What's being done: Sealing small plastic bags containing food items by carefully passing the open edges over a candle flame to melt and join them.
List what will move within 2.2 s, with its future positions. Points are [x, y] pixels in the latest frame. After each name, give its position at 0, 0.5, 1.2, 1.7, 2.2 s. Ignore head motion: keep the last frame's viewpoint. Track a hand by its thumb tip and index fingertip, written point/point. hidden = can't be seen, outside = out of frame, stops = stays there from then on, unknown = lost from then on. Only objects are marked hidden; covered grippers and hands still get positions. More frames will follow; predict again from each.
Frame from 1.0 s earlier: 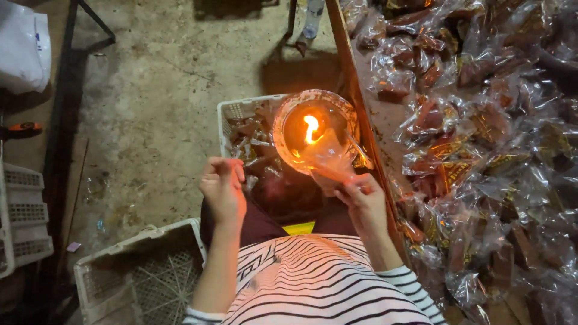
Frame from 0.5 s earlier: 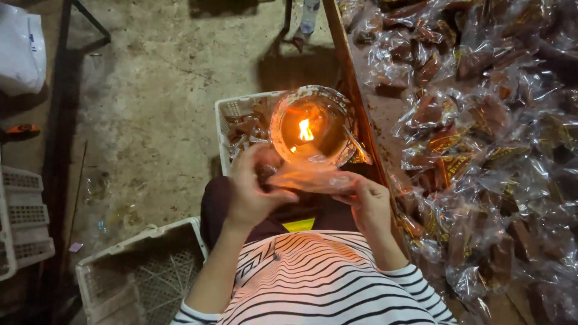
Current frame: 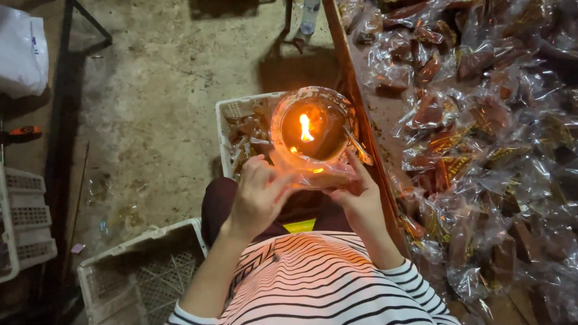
small clear plastic bag of brown food: [312, 174] [306, 171] [310, 179] [332, 191] [319, 205]
left hand: [300, 185]/[290, 171] [262, 181]/[256, 161] [295, 187]/[290, 180] [311, 227]/[300, 217] [329, 218]/[325, 220]
right hand: [336, 183]/[336, 164] [357, 171]/[350, 182] [326, 194]/[338, 173] [343, 170]/[358, 160] [312, 210]/[310, 189]

